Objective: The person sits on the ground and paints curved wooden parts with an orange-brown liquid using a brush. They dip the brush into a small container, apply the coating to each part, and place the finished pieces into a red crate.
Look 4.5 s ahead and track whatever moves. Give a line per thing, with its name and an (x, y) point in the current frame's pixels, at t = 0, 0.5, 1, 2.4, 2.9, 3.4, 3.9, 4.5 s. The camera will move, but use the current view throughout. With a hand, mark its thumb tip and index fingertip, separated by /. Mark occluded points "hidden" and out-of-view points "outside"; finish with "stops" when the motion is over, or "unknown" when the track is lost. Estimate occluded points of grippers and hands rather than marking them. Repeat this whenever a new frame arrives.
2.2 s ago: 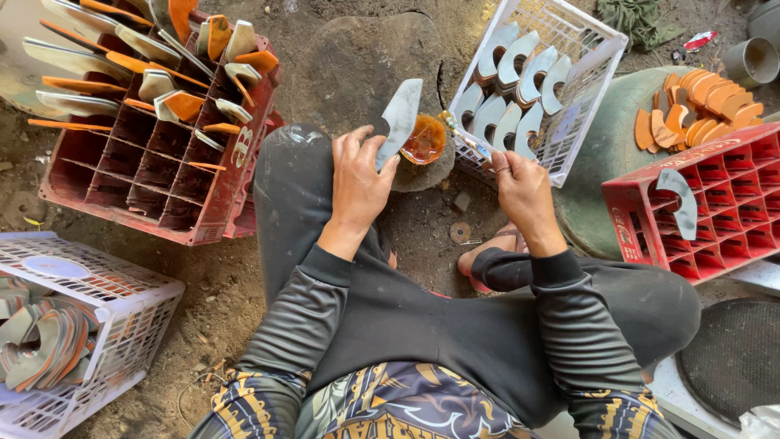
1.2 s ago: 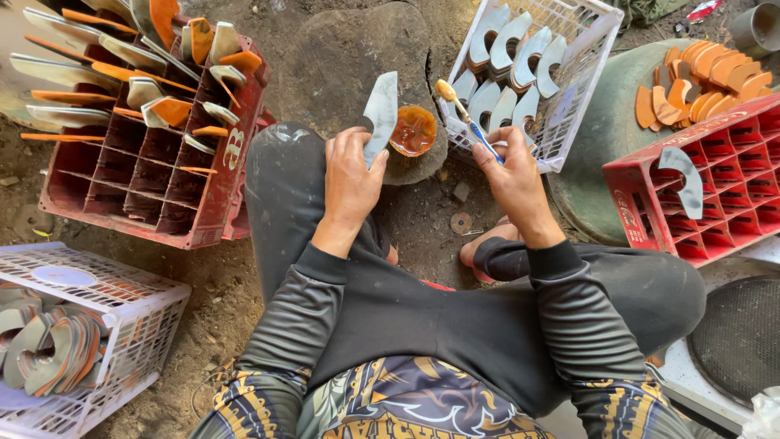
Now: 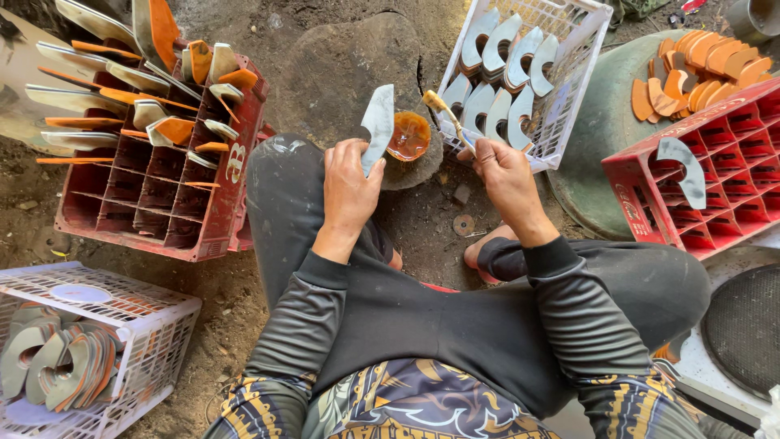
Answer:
curved pale gray flat piece: (379, 126) (379, 127) (379, 127) (407, 143) stops
blue and white toothbrush: (455, 123) (445, 129) (453, 124) (447, 127) (426, 154) (429, 171) (443, 152) (429, 164)
left hand: (382, 163)/(366, 146) (381, 164)/(366, 146) (382, 164)/(365, 146) (396, 179)/(390, 155) stops
right hand: (474, 145)/(464, 157) (473, 148)/(463, 156) (483, 144)/(466, 157) (454, 152)/(463, 156) (445, 157)/(455, 162) (445, 180)/(453, 180) (464, 164)/(470, 170) (444, 177)/(452, 176)

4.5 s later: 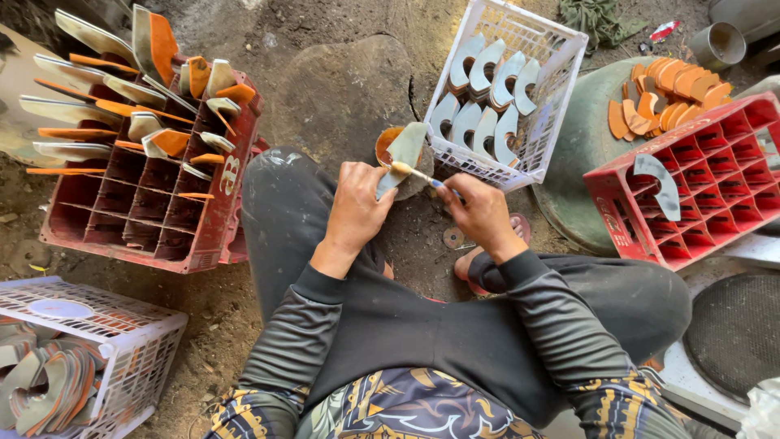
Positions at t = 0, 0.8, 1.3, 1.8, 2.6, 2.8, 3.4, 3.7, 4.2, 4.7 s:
curved pale gray flat piece: (403, 155) (401, 148) (395, 149) (406, 153) (397, 147) (362, 124) (354, 135) (349, 131) (357, 133) (360, 136)
blue and white toothbrush: (424, 178) (445, 160) (418, 186) (423, 170) (451, 139) (444, 140) (429, 147) (436, 150) stops
left hand: (393, 192)/(387, 169) (392, 186)/(384, 166) (388, 184)/(381, 167) (393, 191)/(387, 168) (388, 182)/(379, 164) (362, 157)/(368, 150) (332, 149)/(359, 149) (339, 150)/(359, 143) (340, 147)/(366, 148) (341, 147)/(367, 150)
right hand: (438, 191)/(446, 189) (461, 166)/(470, 172) (436, 193)/(445, 192) (440, 180)/(448, 181) (458, 162)/(465, 171) (459, 151)/(467, 158) (441, 154)/(453, 161) (450, 164)/(461, 168) (453, 164)/(453, 175) (457, 160)/(450, 178)

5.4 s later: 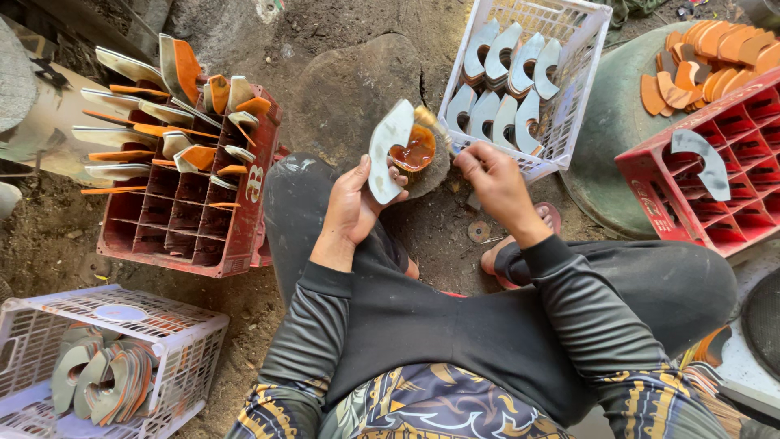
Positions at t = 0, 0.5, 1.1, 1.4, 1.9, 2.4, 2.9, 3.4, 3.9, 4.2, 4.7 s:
blue and white toothbrush: (445, 138) (443, 147) (420, 160) (426, 166) (430, 164) (457, 138) (443, 142) (458, 129) (457, 135) (458, 131) (431, 154)
right hand: (461, 158)/(459, 166) (451, 163)/(461, 169) (442, 168)/(450, 173) (449, 174)/(457, 177) (457, 169)/(466, 174) (464, 155)/(474, 163) (458, 155)/(469, 163) (467, 148)/(477, 156) (470, 152)/(478, 161) (471, 151)/(479, 161) (447, 170)/(453, 173)

